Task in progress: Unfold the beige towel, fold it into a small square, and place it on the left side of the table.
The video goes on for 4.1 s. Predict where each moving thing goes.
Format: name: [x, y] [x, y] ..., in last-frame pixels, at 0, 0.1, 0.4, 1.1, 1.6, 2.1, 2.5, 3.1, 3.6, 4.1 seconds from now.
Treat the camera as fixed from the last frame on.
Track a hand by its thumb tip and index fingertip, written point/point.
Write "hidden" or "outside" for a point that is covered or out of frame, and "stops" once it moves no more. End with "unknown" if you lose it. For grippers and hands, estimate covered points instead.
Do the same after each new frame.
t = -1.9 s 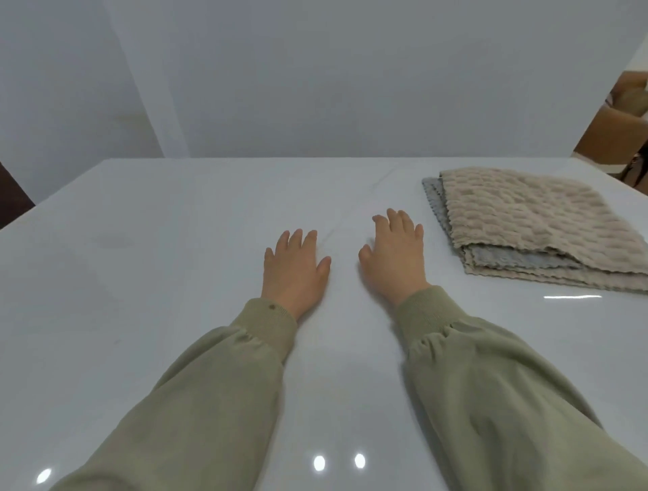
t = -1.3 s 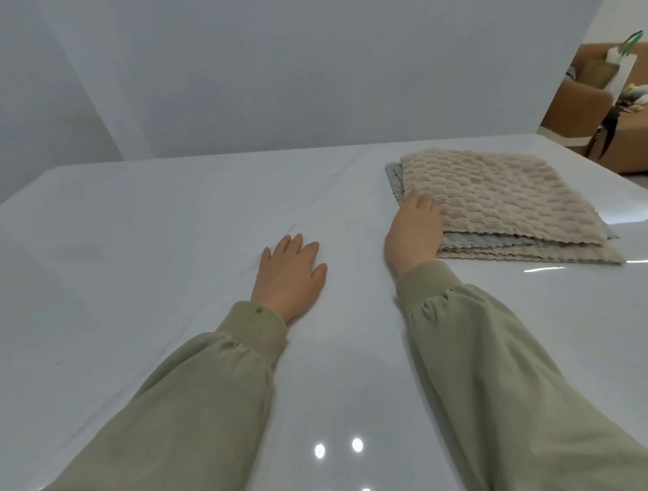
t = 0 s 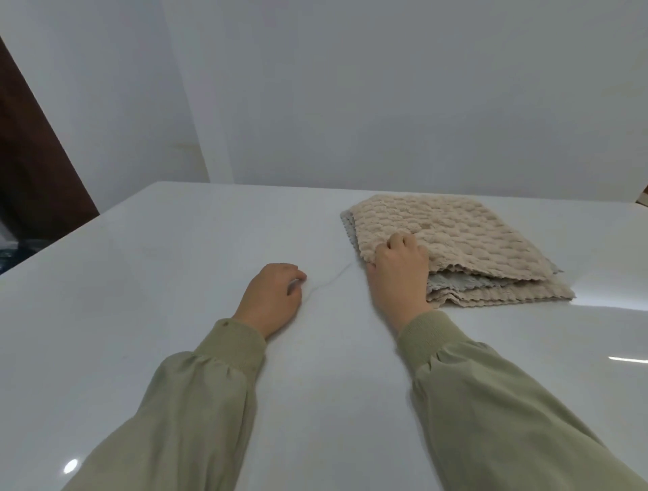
beige textured towel: [448, 235] [446, 234] [421, 241] [300, 267] [236, 278] [227, 295] [245, 282] [240, 287] [244, 288] [247, 288]
left hand: [294, 280]/[303, 272] [294, 280]/[303, 271] [255, 273]/[266, 264] [177, 272]/[191, 262] [169, 279]/[172, 257] [191, 285]/[194, 269] [231, 339]/[234, 289] [184, 303]/[196, 295] [211, 347]/[224, 295] [217, 345]/[224, 302]
right hand: [378, 273]/[383, 267] [384, 264]/[382, 266] [344, 234]/[339, 246] [224, 280]/[245, 264] [214, 279]/[231, 267] [226, 288]/[238, 260] [246, 265]/[261, 243] [253, 320]/[260, 279] [272, 326]/[281, 296] [286, 315]/[288, 293]

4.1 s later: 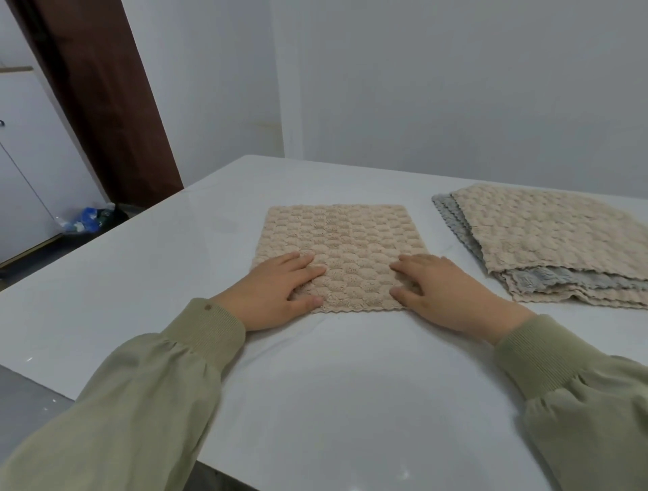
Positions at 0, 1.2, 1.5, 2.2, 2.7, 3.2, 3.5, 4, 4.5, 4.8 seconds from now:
beige textured towel: [346, 254] [340, 274] [344, 264] [347, 267] [344, 268] [336, 237] [346, 236] [350, 237] stops
left hand: [329, 299]/[327, 263] [277, 209]/[280, 211] [265, 210]/[274, 207] [267, 237]/[266, 227] [261, 241]/[275, 241] [277, 217]/[282, 215] [260, 227]/[272, 218] [291, 255]/[291, 249] [280, 253]/[285, 254] [279, 261]/[286, 263]
right hand: [390, 284]/[388, 264] [397, 215]/[387, 203] [411, 206]/[402, 203] [418, 240]/[418, 224] [418, 243]/[408, 240] [395, 223]/[396, 214] [432, 207]/[421, 210] [425, 223]/[417, 231] [432, 239]/[419, 239] [436, 240]/[422, 242]

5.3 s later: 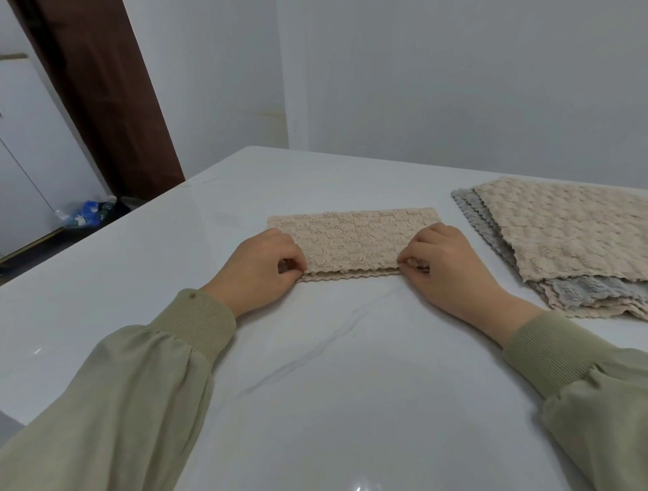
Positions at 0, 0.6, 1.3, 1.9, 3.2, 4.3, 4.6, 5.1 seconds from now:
beige textured towel: [354, 243] [355, 244] [357, 247] [367, 245] [355, 248] [358, 245] [355, 259] [342, 277]
left hand: [297, 272]/[303, 272] [298, 276]/[308, 280] [341, 232]/[327, 213] [374, 258]/[362, 242] [338, 240]/[331, 216] [311, 228]/[293, 203] [310, 214]/[320, 239] [317, 240]/[323, 221]
right hand: [404, 267]/[403, 265] [405, 269]/[405, 270] [367, 227]/[369, 211] [444, 222]/[458, 216] [358, 229]/[359, 212] [422, 203]/[410, 180] [414, 199]/[389, 169] [389, 205]/[402, 184]

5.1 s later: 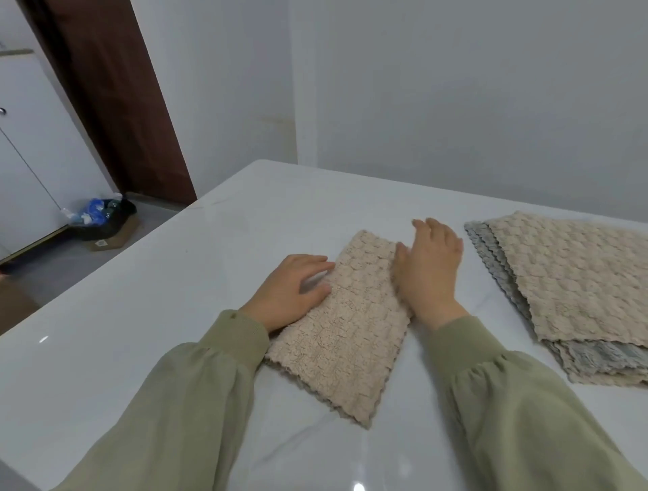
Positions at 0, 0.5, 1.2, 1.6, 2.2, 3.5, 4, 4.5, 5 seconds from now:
beige textured towel: [352, 319] [362, 322] [369, 324] [362, 320] [359, 314] [375, 265] [365, 271] stops
left hand: [330, 283]/[335, 260] [339, 296]/[339, 266] [344, 302]/[344, 270] [347, 229]/[342, 215] [341, 223]/[317, 236] [351, 287]/[362, 284] [343, 275]/[345, 257] [336, 249]/[347, 240] [320, 245]/[332, 244]
right hand: [402, 245]/[416, 223] [415, 262]/[423, 261] [410, 252]/[410, 247] [392, 255]/[379, 216] [407, 220]/[410, 227] [423, 278]/[411, 273] [363, 259]/[368, 236] stops

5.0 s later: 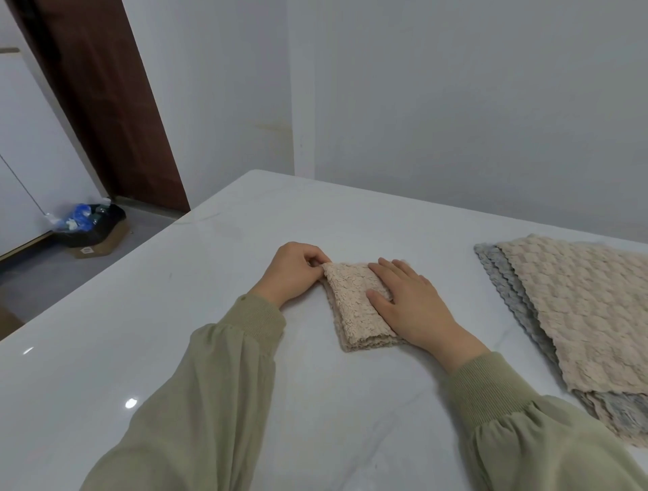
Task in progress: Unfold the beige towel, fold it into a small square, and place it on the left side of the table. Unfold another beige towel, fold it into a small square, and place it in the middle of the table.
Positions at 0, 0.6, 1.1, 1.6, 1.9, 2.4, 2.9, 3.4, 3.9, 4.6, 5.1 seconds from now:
beige textured towel: [367, 304] [369, 302] [376, 301] [378, 299] [380, 301] [365, 296] [280, 274] [199, 253] stops
beige textured towel: [587, 309] [587, 309] [587, 309] [587, 309] [587, 309] [587, 309] [587, 309] [587, 309] [587, 309] [587, 309] outside
left hand: [320, 270]/[334, 269] [312, 252]/[324, 237] [338, 278]/[341, 251] [355, 302]/[345, 265] [371, 347]/[368, 303] [321, 317]/[325, 310] [244, 275]/[239, 295] [172, 269]/[166, 264] [198, 276]/[176, 248] [341, 299]/[338, 282] [417, 327]/[402, 288]
right hand: [368, 287]/[369, 260] [370, 287]/[374, 257] [402, 258]/[398, 235] [408, 277]/[414, 258] [417, 300]/[420, 277] [393, 341]/[388, 305] [290, 314]/[292, 279] [212, 289]/[212, 272] [225, 267]/[236, 240] [400, 298]/[394, 292] [513, 301]/[511, 273]

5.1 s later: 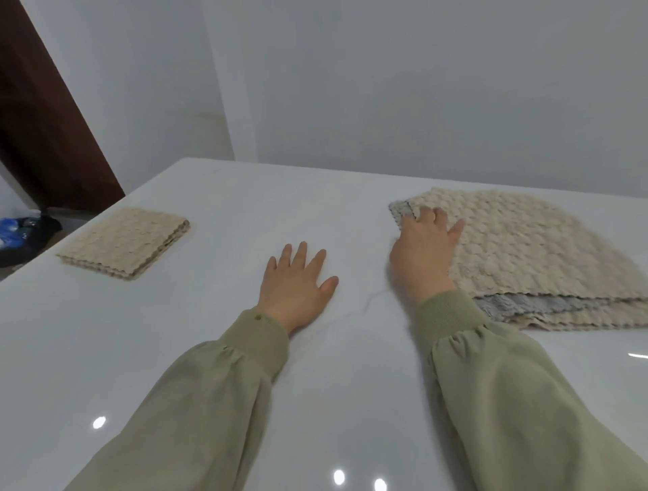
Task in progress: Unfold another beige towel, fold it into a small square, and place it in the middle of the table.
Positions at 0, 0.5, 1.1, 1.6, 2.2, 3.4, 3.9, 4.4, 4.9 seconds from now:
beige textured towel: [526, 243] [522, 242] [445, 242] [316, 247] [304, 256] [293, 263] [296, 260] [299, 272] [302, 290]
left hand: [333, 274]/[321, 245] [329, 275]/[319, 246] [274, 263]/[279, 258] [213, 247]/[226, 235] [295, 319]/[293, 265] [247, 253]/[250, 262] [289, 313]/[284, 306] [272, 294]/[272, 266] [252, 255]/[257, 241]
right hand: [412, 242]/[411, 220] [437, 235]/[429, 242] [337, 245]/[359, 220] [276, 272]/[279, 271] [312, 263]/[316, 239] [335, 258]/[355, 271] [362, 300]/[375, 293] [329, 257]/[332, 232] [330, 235]/[327, 214]

